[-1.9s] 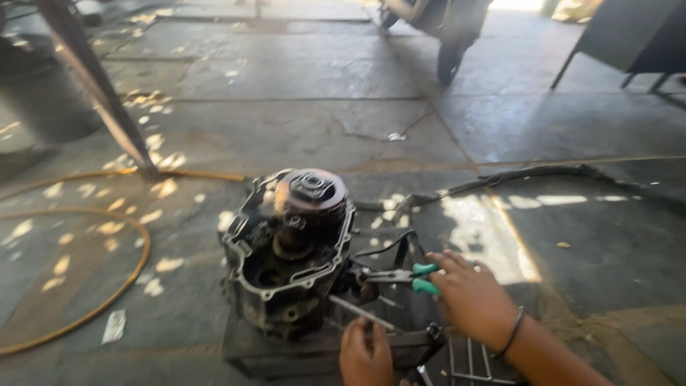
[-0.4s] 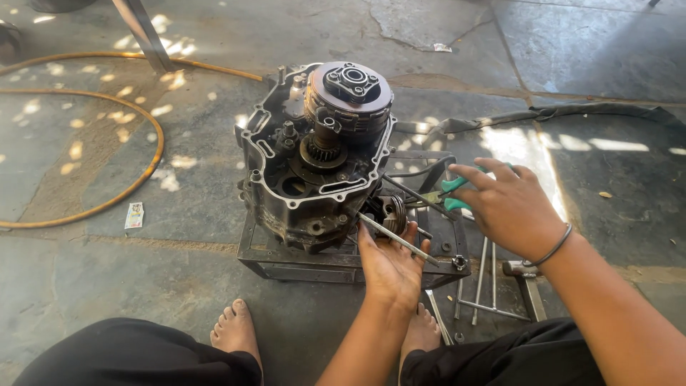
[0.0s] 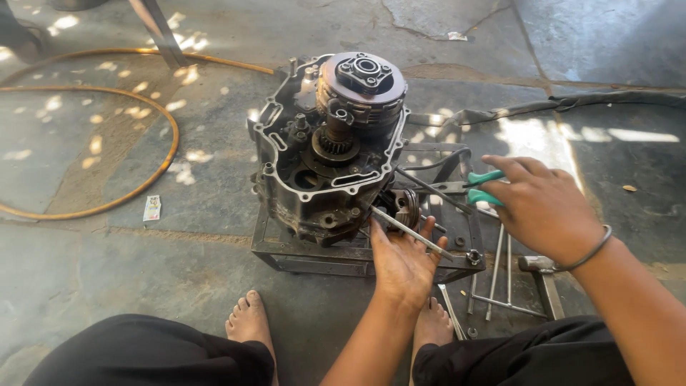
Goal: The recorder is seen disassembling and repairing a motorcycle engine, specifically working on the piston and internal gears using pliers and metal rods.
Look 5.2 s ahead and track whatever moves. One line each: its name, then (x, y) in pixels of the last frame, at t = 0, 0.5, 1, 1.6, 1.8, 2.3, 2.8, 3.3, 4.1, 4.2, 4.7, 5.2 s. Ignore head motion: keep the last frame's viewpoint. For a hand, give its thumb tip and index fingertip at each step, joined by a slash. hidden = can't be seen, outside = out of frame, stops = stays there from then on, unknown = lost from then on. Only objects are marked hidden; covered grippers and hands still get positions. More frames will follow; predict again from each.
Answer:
green-handled needle-nose pliers: (468, 187) (477, 174) (463, 173) (466, 178) (456, 181) (422, 181) (450, 176) (478, 190) (499, 190) (498, 188) (473, 180) (477, 181)
left hand: (366, 218)/(403, 207) (366, 217)/(409, 216) (369, 220)/(405, 211) (372, 223)/(410, 212) (372, 224)/(409, 211) (372, 223)/(408, 213) (383, 220)/(407, 215) (390, 214)/(416, 213) (387, 215)/(415, 202) (387, 215)/(417, 203) (390, 219)/(429, 207) (390, 219)/(419, 208)
right hand: (498, 210)/(480, 188) (517, 185)/(501, 174) (504, 169)/(492, 157) (511, 172)/(495, 169) (479, 163)/(465, 148) (433, 153)/(440, 146) (466, 163)/(478, 155) (493, 187)/(505, 179) (515, 196)/(513, 177) (520, 183)/(514, 166) (497, 166)/(498, 161) (505, 170)/(512, 168)

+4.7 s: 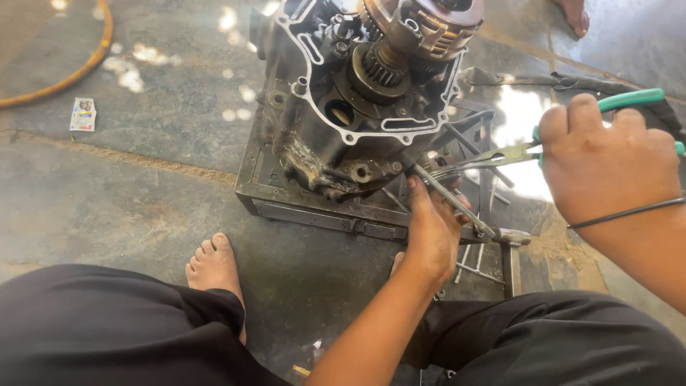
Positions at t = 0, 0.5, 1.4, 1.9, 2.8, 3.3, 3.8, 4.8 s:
green-handled needle-nose pliers: (530, 151) (534, 153) (534, 159) (528, 184) (522, 215) (505, 203) (495, 212) (526, 174)
left hand: (410, 180)/(450, 173) (408, 180)/(438, 173) (412, 181)/(441, 173) (405, 174)/(445, 169) (419, 169)/(440, 168) (415, 168)/(448, 167) (424, 169)/(449, 162) (424, 169)/(449, 160)
right hand: (564, 141)/(572, 134) (573, 146)/(586, 145) (569, 144)/(586, 157) (536, 193)/(552, 189) (503, 218)/(531, 228) (494, 214)/(520, 200) (490, 225)/(481, 216) (544, 185)/(547, 170)

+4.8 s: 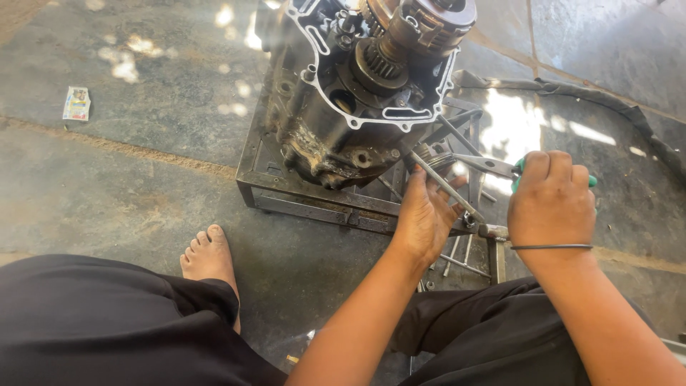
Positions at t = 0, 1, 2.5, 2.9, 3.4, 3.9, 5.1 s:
green-handled needle-nose pliers: (513, 170) (510, 166) (513, 141) (516, 142) (514, 153) (510, 159) (493, 172)
grooved metal piston: (435, 158) (435, 158) (442, 157) (440, 156) (436, 163) (433, 165) (422, 164)
left hand: (417, 163)/(441, 156) (415, 164)/(441, 158) (421, 163)/(440, 154) (421, 161)/(442, 154) (408, 156)/(439, 159) (406, 157)/(440, 163) (397, 164)/(435, 171)
right hand: (530, 182)/(533, 167) (527, 171)/(528, 159) (542, 114)/(544, 113) (543, 127)/(549, 127) (523, 138)/(542, 141) (523, 143)/(533, 151) (511, 177)/(511, 165)

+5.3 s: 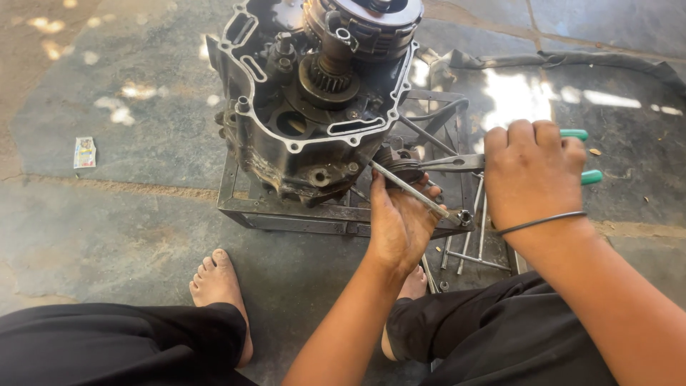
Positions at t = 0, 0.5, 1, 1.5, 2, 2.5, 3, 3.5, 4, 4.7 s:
green-handled needle-nose pliers: (479, 162) (482, 157) (478, 157) (490, 146) (517, 145) (508, 154) (492, 149) (484, 149) (487, 148) (487, 140)
left hand: (374, 171)/(416, 168) (374, 169)/(416, 168) (377, 173)/(420, 168) (381, 171)/(422, 166) (388, 169)/(415, 169) (371, 175)/(421, 160) (381, 175)/(428, 161) stops
right hand: (498, 164)/(497, 152) (507, 157)/(505, 143) (507, 147)/(510, 136) (515, 143)/(520, 138) (521, 153)/(530, 137) (517, 168)/(520, 144) (516, 142)/(512, 134) (501, 145)/(499, 138) (506, 144)/(504, 140) (511, 127)/(515, 126)

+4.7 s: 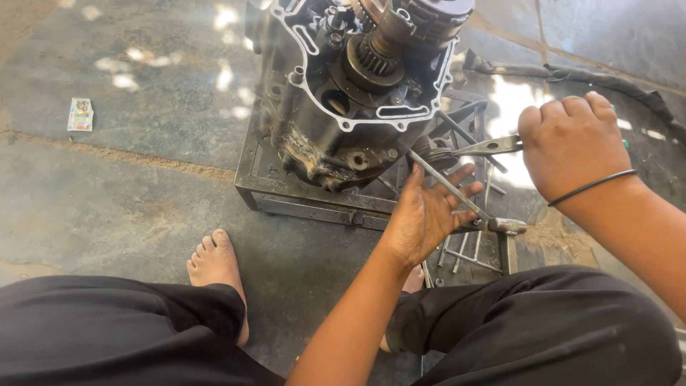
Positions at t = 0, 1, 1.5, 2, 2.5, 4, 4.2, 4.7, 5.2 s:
green-handled needle-nose pliers: (516, 143) (513, 167) (514, 201) (518, 177) (519, 164) (509, 149) (510, 147) (504, 146) (502, 154)
left hand: (416, 160)/(451, 158) (407, 158)/(439, 152) (411, 157)/(443, 155) (409, 157)/(441, 160) (397, 171)/(427, 153) (389, 164)/(429, 154) stops
right hand: (542, 131)/(546, 131) (519, 168)/(535, 164) (512, 215)/(530, 209) (539, 183)/(535, 165) (533, 172)/(531, 151) (527, 148)/(528, 141) (529, 145)/(532, 144) (530, 146)/(532, 145) (523, 152)/(529, 156)

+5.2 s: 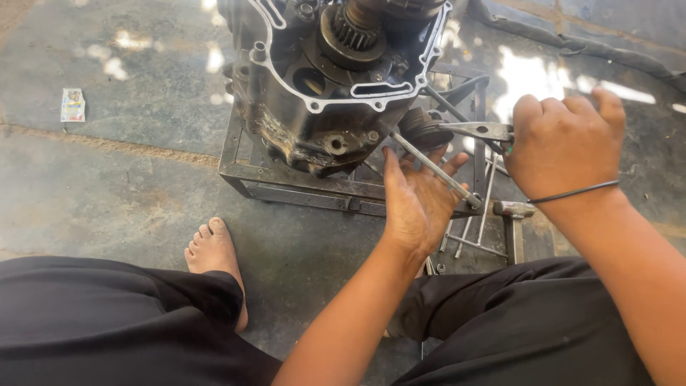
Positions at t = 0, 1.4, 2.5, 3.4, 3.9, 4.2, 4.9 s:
green-handled needle-nose pliers: (507, 133) (536, 138) (506, 142) (495, 143) (506, 150) (503, 154) (514, 189)
grooved metal piston: (427, 130) (430, 132) (429, 144) (429, 144) (429, 145) (428, 149) (434, 135)
left hand: (385, 149)/(426, 137) (400, 143)/(417, 137) (385, 158)/(424, 152) (388, 158)/(426, 149) (389, 156)/(427, 148) (393, 154)/(425, 149) (409, 145)/(413, 142)
right hand: (530, 129)/(537, 133) (544, 147)/(550, 139) (522, 146)/(514, 134) (517, 149)/(519, 143) (520, 156)/(527, 149) (515, 155)/(525, 156) (509, 177)/(527, 178)

